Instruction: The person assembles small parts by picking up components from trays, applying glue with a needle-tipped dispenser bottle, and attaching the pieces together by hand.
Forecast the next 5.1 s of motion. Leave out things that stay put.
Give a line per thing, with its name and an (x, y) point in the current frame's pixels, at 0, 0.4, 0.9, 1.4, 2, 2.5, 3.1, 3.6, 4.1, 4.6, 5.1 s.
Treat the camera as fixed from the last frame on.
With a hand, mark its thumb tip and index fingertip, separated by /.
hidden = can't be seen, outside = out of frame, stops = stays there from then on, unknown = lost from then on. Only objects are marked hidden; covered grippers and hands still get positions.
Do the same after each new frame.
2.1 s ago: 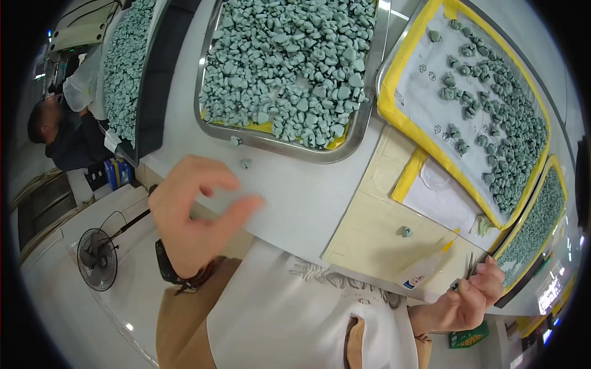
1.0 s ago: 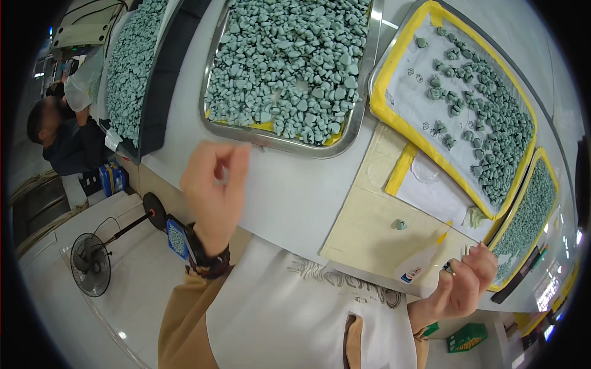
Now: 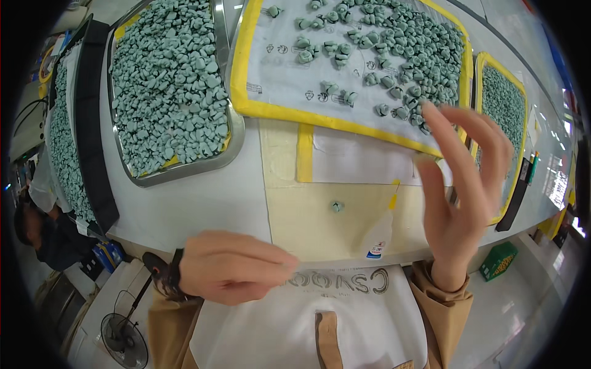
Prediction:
glue bottle with yellow needle tip: (380, 235) (373, 240) (424, 298) (407, 292) (408, 293) (401, 287) (406, 290) (401, 283) (383, 243) (375, 226) (375, 226)
green and black bud piece: (240, 201) (341, 222) (333, 220) (331, 232) (330, 228) (326, 226) (326, 224) (325, 223) (328, 221) (322, 225) (321, 224)
left hand: (266, 257)/(272, 254) (333, 233)/(355, 213) (322, 239)/(338, 211) (324, 257)/(337, 225) (326, 262)/(338, 222) (325, 262)/(333, 222) (325, 261)/(333, 220) (326, 260)/(335, 219) (325, 255)/(330, 214) (314, 248)/(325, 215) (314, 243)/(324, 211)
right hand: (424, 158)/(437, 120) (355, 258)/(362, 224) (417, 349)/(436, 277) (420, 336)/(388, 266) (405, 335)/(385, 268) (413, 331)/(380, 260) (406, 332)/(384, 262) (364, 274)/(374, 256) (381, 228)/(392, 222) (488, 212)/(492, 210) (485, 203)/(490, 203)

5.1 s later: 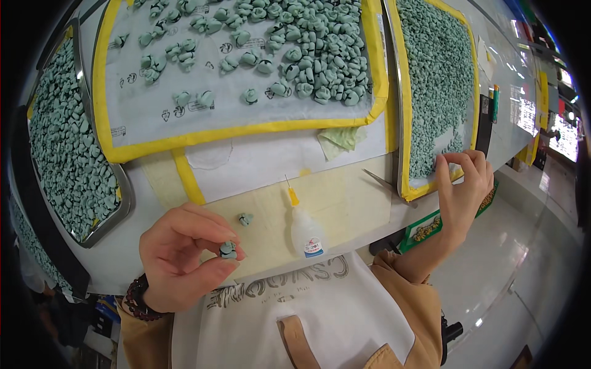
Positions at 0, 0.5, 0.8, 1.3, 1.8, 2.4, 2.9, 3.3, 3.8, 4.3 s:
green and black bud piece: (228, 249) (229, 249) (229, 249) (246, 253) (247, 255) (246, 255) (198, 227) (207, 231) (233, 237) (234, 241)
tiny green petal: hidden hidden hidden hidden (267, 247) (283, 218) (295, 195) stops
left hand: (231, 268)/(223, 236) (231, 268)/(224, 236) (230, 266)/(223, 235) (243, 273)/(237, 241) (246, 276)/(238, 242) (241, 269)/(238, 249) (202, 244)/(186, 216) (205, 247)/(196, 221) (225, 256)/(227, 228) (227, 258)/(227, 234)
right hand: (447, 159)/(453, 159) (450, 155)/(456, 153) (448, 150)/(453, 147) (297, 257)/(282, 261) (279, 258)/(257, 244) (273, 266)/(251, 249) (311, 214)/(301, 201) (329, 224)/(318, 216) (323, 205)/(315, 201) (323, 203)/(311, 199)

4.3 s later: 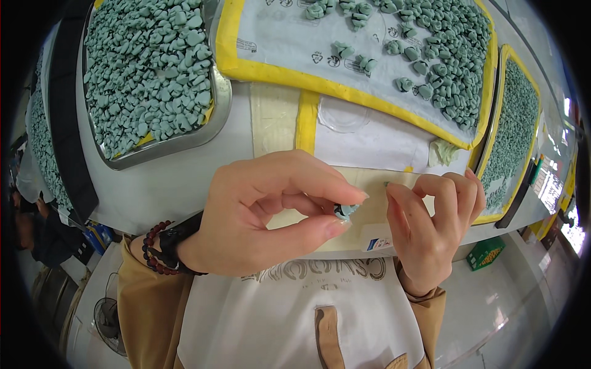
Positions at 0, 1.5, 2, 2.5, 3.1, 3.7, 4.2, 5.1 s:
green and black bud piece: (344, 211) (353, 229) hidden hidden hidden (352, 235) (353, 266) (357, 273)
tiny green petal: (387, 184) (359, 228) hidden hidden hidden hidden hidden hidden
left hand: (321, 228)/(345, 202) (326, 240)/(350, 223) (326, 250)/(345, 249) (322, 254)/(338, 246) (319, 251)/(330, 247) (328, 256)/(345, 244) (335, 263)/(342, 254) (327, 295)/(348, 267)
right hand: (404, 203)/(404, 195) (368, 237)/(370, 237) (368, 240)/(366, 256) (353, 257)/(374, 249) (356, 244)/(371, 248) (343, 254)/(367, 247) (346, 257)/(366, 253) outside

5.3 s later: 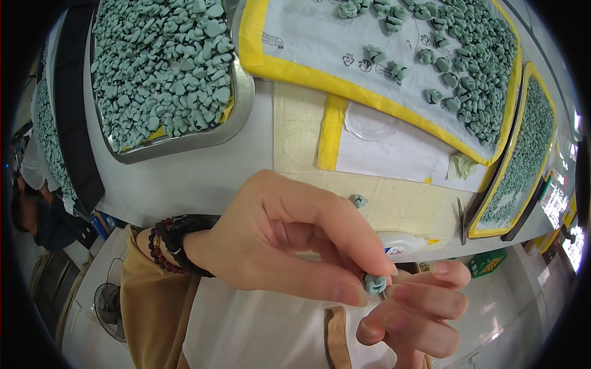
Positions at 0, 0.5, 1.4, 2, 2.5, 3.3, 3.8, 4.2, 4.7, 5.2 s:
glue bottle with yellow needle tip: (402, 244) (402, 244) (402, 244) (402, 244) (402, 244) (402, 244) (402, 244) (397, 243) (501, 340) (463, 362)
green and black bud piece: (375, 283) (385, 256) (371, 243) (378, 246) (380, 258) (374, 248) hidden hidden hidden hidden
green and black bud piece: hidden hidden hidden hidden hidden hidden hidden hidden (390, 260) (394, 293)
left hand: (344, 305)/(368, 272) (372, 266)/(390, 232) (362, 260)/(364, 220) (356, 264)/(377, 224) (348, 261)/(382, 254) (347, 253)/(371, 242) (280, 177)/(347, 153) (139, 103)/(131, 78) (372, 286)/(401, 264) (371, 300)/(403, 280)
right hand: outside/(406, 347) (368, 307)/(379, 342) (391, 322)/outside outside outside/(325, 365) (318, 331)/(351, 354) (358, 314)/(426, 291) (381, 252)/(412, 218) (454, 337)/(470, 313) outside/(468, 340)

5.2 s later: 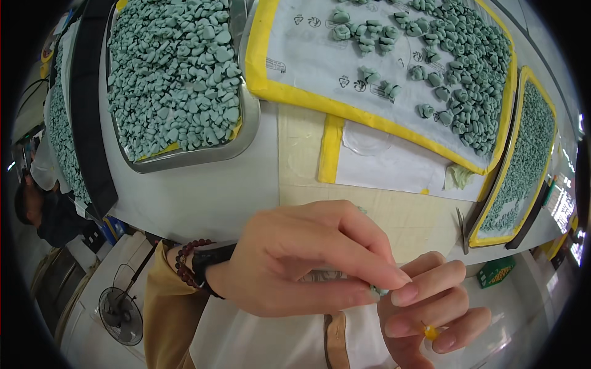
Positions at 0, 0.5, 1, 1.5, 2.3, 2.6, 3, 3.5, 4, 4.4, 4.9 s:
glue bottle with yellow needle tip: (431, 349) (428, 346) (415, 333) (423, 350) (431, 358) (437, 366) hidden hidden hidden hidden hidden
green and black bud piece: (380, 290) (387, 298) (391, 280) (400, 297) (404, 308) (405, 309) (412, 342) outside outside outside outside
left hand: (359, 298)/(386, 277) (355, 302)/(363, 292) (355, 299)/(355, 281) (378, 308)/(345, 308) (372, 327)/(339, 325) (378, 324)/(347, 321) (351, 351)/(353, 366) outside (368, 356)/outside (383, 340)/(336, 368) (381, 338)/outside
right hand: outside/(456, 338) outside/(445, 336) (365, 333)/(413, 331) outside/(436, 344) outside/(455, 352) outside/(455, 352) unknown

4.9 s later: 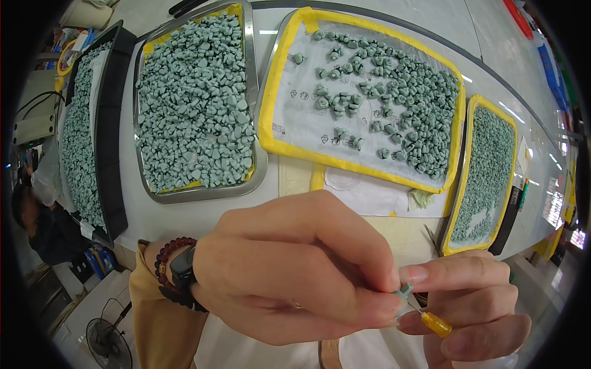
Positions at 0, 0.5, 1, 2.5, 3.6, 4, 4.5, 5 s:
glue bottle with yellow needle tip: (478, 356) (480, 357) (487, 356) (427, 253) (427, 253) (427, 253) (427, 253) hidden
green and black bud piece: (404, 292) (401, 294) (407, 291) (389, 259) (388, 244) (390, 249) (391, 257) (392, 265)
tiny green petal: hidden hidden hidden hidden hidden hidden (429, 256) (402, 262)
left hand: (363, 301)/(334, 308) (360, 306)/(338, 308) (355, 307)/(341, 303) (362, 284)/(377, 269) (360, 266)/(376, 249) (367, 268)/(404, 232) (376, 264)/(396, 253) (366, 269)/(396, 250)

